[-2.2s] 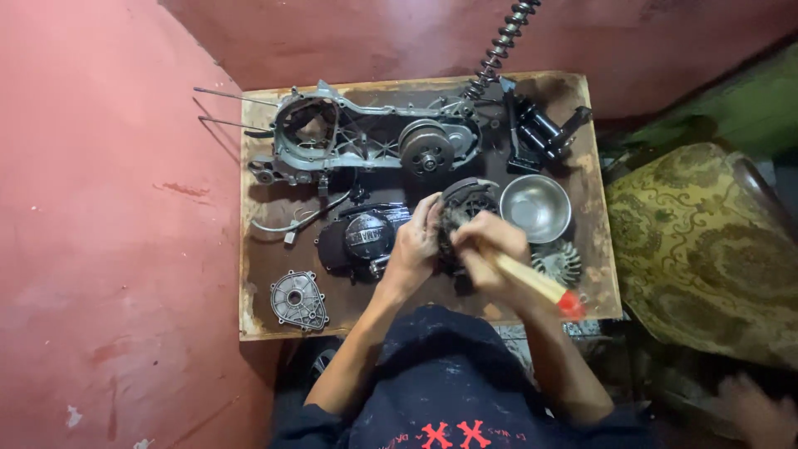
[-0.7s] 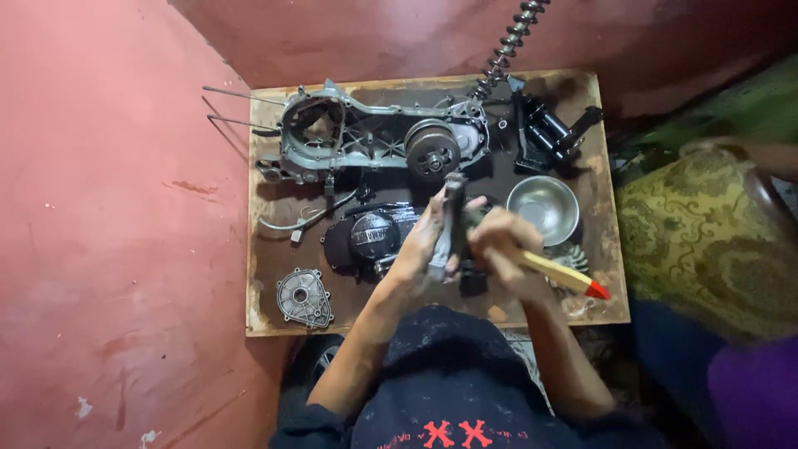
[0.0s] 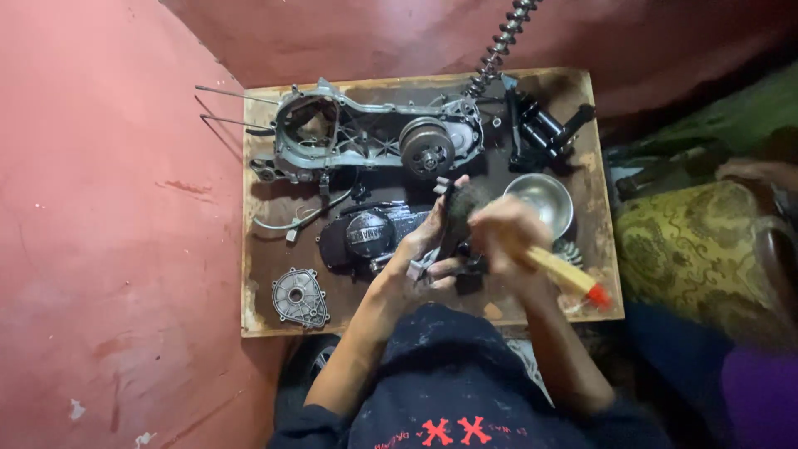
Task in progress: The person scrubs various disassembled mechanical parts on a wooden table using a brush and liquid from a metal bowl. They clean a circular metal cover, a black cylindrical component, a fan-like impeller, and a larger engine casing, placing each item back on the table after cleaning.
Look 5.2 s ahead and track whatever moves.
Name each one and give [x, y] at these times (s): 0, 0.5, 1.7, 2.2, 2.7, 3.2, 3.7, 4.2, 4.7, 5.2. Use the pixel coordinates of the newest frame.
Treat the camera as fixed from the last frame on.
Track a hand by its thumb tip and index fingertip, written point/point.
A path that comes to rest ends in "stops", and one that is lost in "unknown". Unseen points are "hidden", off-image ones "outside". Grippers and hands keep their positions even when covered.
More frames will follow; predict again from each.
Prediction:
yellow brush with red tip: [534, 254] [531, 243] [515, 289] [523, 274] [522, 276] [518, 291] [520, 296] [500, 305] [462, 240] [366, 251]
curved metal brake shoe: [440, 229] [432, 230] [430, 234] [431, 238] [429, 233] [429, 237] [435, 239] [441, 227] [404, 255] [309, 268]
left hand: [431, 208]/[456, 182] [424, 201]/[451, 180] [416, 204]/[450, 206] [422, 205]/[451, 199] [414, 203]/[455, 199] [415, 196]/[441, 203] [418, 195]/[448, 202] [425, 194]/[461, 210] [386, 230]/[395, 237] [295, 270]/[293, 277]
right hand: [492, 212]/[493, 206] [479, 217]/[479, 213] [457, 281]/[445, 267] [453, 266]/[448, 262] [451, 266]/[447, 262] [452, 274]/[447, 269] [457, 272]/[452, 262] [455, 277]/[445, 269] [429, 234]/[425, 230] [342, 264]/[340, 262]

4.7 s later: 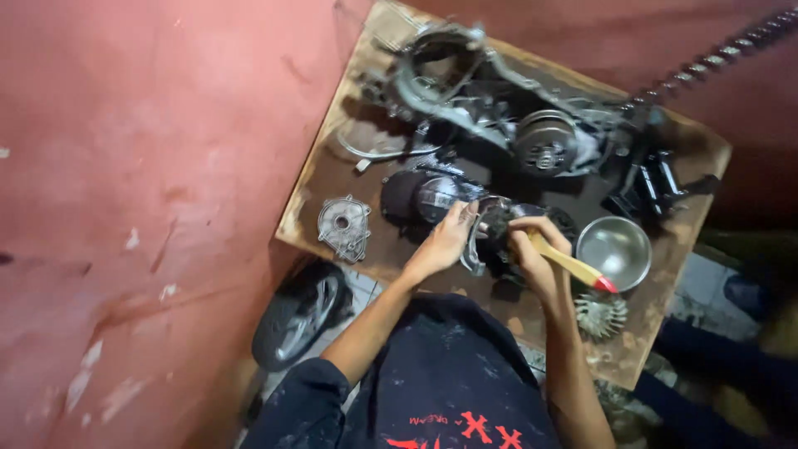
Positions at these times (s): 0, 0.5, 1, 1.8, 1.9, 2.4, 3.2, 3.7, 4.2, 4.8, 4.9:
yellow brush with red tip: [549, 252] [433, 215] [366, 201] [567, 333] [587, 345] [625, 370] [602, 290] [521, 206] [540, 212] [561, 234] [527, 257]
curved metal brake shoe: [474, 237] [357, 202] [308, 173] stops
white fan impeller: [600, 313] [600, 313] [600, 313] [600, 313] [600, 313] [608, 324] [525, 222] [455, 143] [471, 155] [502, 165] [505, 168]
left hand: [471, 205]/[470, 215] [345, 198]/[337, 202] [315, 196]/[307, 194] [539, 268]/[532, 272] [559, 299]/[548, 301] [578, 328]/[568, 302] [486, 182]/[545, 223] [407, 120]/[479, 127] [421, 131]/[483, 151] [442, 124]/[502, 141] [438, 119]/[506, 121]
right hand: [518, 230]/[515, 225] [404, 215]/[402, 213] [347, 199]/[348, 196] [560, 298]/[562, 298] [585, 314]/[585, 314] [637, 348]/[638, 348] [585, 264]/[587, 252] [476, 189]/[501, 172] [495, 192]/[518, 184] [555, 191]/[571, 173] [510, 215]/[524, 181]

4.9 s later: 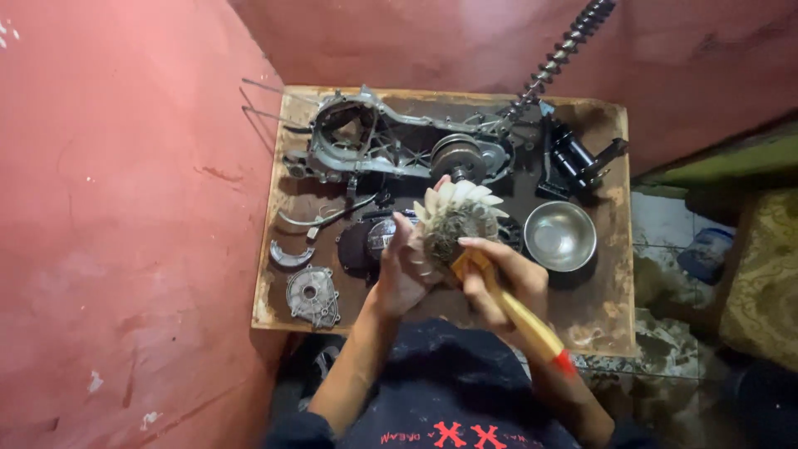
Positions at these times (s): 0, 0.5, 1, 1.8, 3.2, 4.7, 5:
yellow brush with red tip: [501, 296] [502, 277] [518, 267] [500, 293] [543, 251] [547, 273] [557, 259]
left hand: [390, 204]/[445, 184] [417, 213]/[432, 169] [405, 229]/[428, 177] [388, 226]/[450, 196] [397, 219]/[444, 191] [407, 201]/[455, 184] [403, 203]/[447, 192]
right hand: [475, 264]/[474, 234] [483, 239]/[498, 212] [514, 227]/[522, 218] [473, 264]/[480, 248] [517, 227]/[515, 203] [485, 264]/[495, 246] [500, 245]/[512, 242]

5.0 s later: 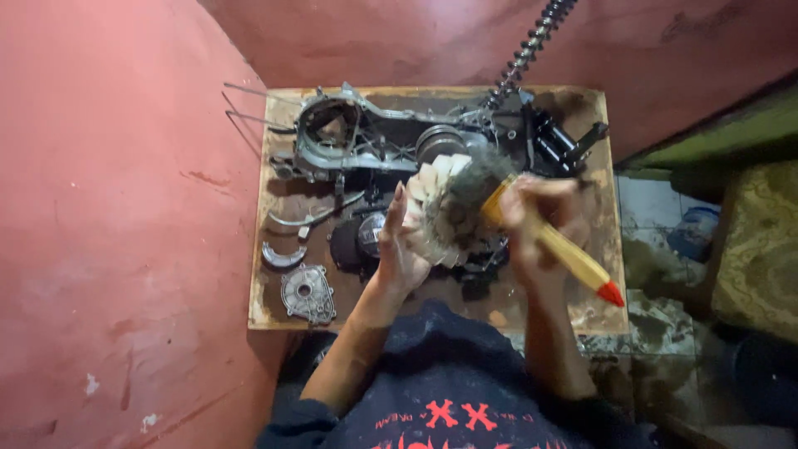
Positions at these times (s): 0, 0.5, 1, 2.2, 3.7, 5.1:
yellow brush with red tip: [542, 232] [536, 244] [528, 247] [523, 267] [524, 250] [626, 367]
white fan impeller: [449, 210] [448, 217] [441, 214] [434, 204] [449, 204] [579, 288]
left hand: [391, 190]/[434, 177] [391, 196]/[429, 175] [382, 194]/[430, 171] [371, 189]/[416, 164] [405, 190]/[439, 169] [558, 302]/[593, 299]
right hand: [487, 223]/[498, 218] [483, 245]/[489, 226] [472, 252]/[470, 227] [471, 270]/[461, 237] [481, 241]/[473, 219] [619, 336]/[619, 333]

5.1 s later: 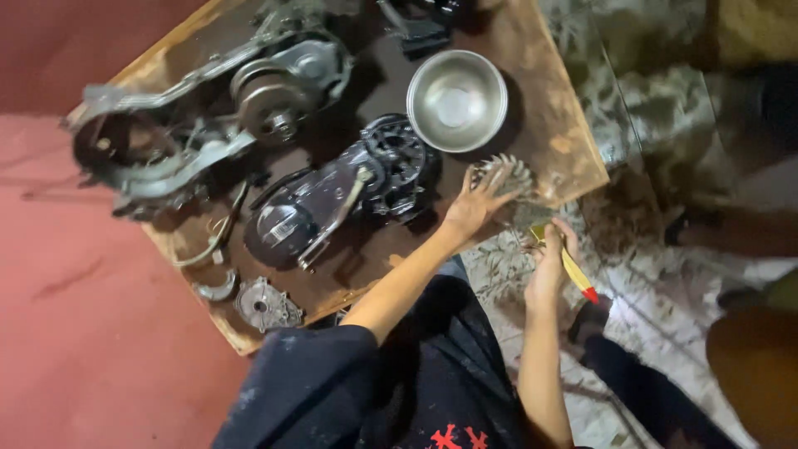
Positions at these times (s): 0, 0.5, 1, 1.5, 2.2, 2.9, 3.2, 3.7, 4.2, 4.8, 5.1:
yellow brush with red tip: [565, 258] [344, 195] [309, 220] [305, 230] [321, 193] [318, 217] [309, 222] [305, 221] [323, 214] [310, 222] [315, 212]
white fan impeller: [501, 180] [426, 213] stops
left hand: [487, 201]/[521, 184] [281, 232]/[252, 219] [272, 211]/[257, 205] [267, 215]/[260, 206] [269, 218]/[262, 204] [282, 222]/[275, 209] [286, 224]/[271, 208] [285, 221]/[267, 205] stops
right hand: [550, 228]/[552, 220] [320, 201]/[318, 185] [294, 215]/[289, 200] [294, 208]/[289, 193] [300, 189]/[298, 176] [307, 206]/[305, 196] [295, 219]/[288, 204] [291, 203]/[289, 191] [306, 192]/[305, 185] [299, 215]/[302, 203] [297, 220]/[299, 212]

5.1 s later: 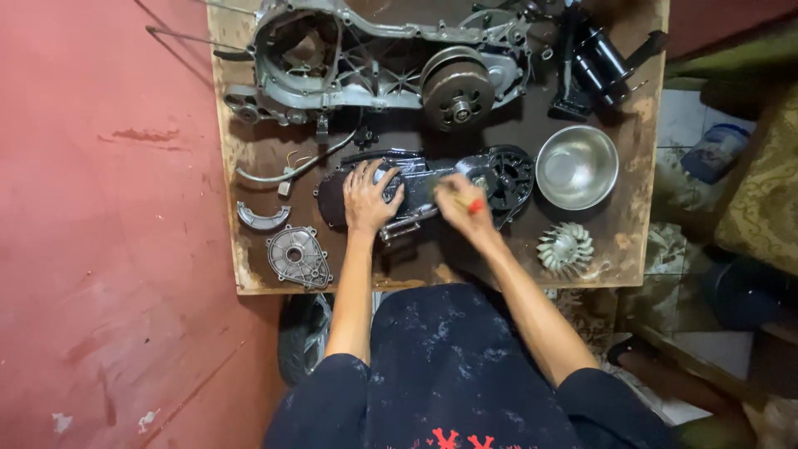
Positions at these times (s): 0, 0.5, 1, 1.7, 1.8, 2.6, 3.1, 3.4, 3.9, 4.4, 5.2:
yellow brush with red tip: [460, 197] [454, 196] [453, 204] [472, 192] [446, 203] [446, 204] [450, 201] [452, 197] outside stops
large engine casing with shock absorber: [382, 65] [382, 65] [382, 65] [382, 65] [382, 65] [382, 65] [382, 65] [382, 65] [382, 65] [398, 31] [393, 30]
left hand: [401, 187]/[394, 170] [399, 187]/[395, 170] [397, 186]/[394, 172] [396, 185]/[394, 170] [397, 187]/[394, 172] [397, 184]/[393, 169] [397, 184]/[393, 169] [399, 183]/[394, 168] [282, 85]/[235, 81] [268, 20]/[268, 12] [285, 60]/[268, 42]
right hand: [433, 196]/[435, 189] [445, 186]/[443, 184] [441, 185]/[444, 178] [456, 180]/[461, 181] [438, 191]/[441, 183] [433, 192]/[441, 192] [438, 184]/[446, 185] [435, 192]/[444, 192] [623, 51]/[585, 35] outside outside

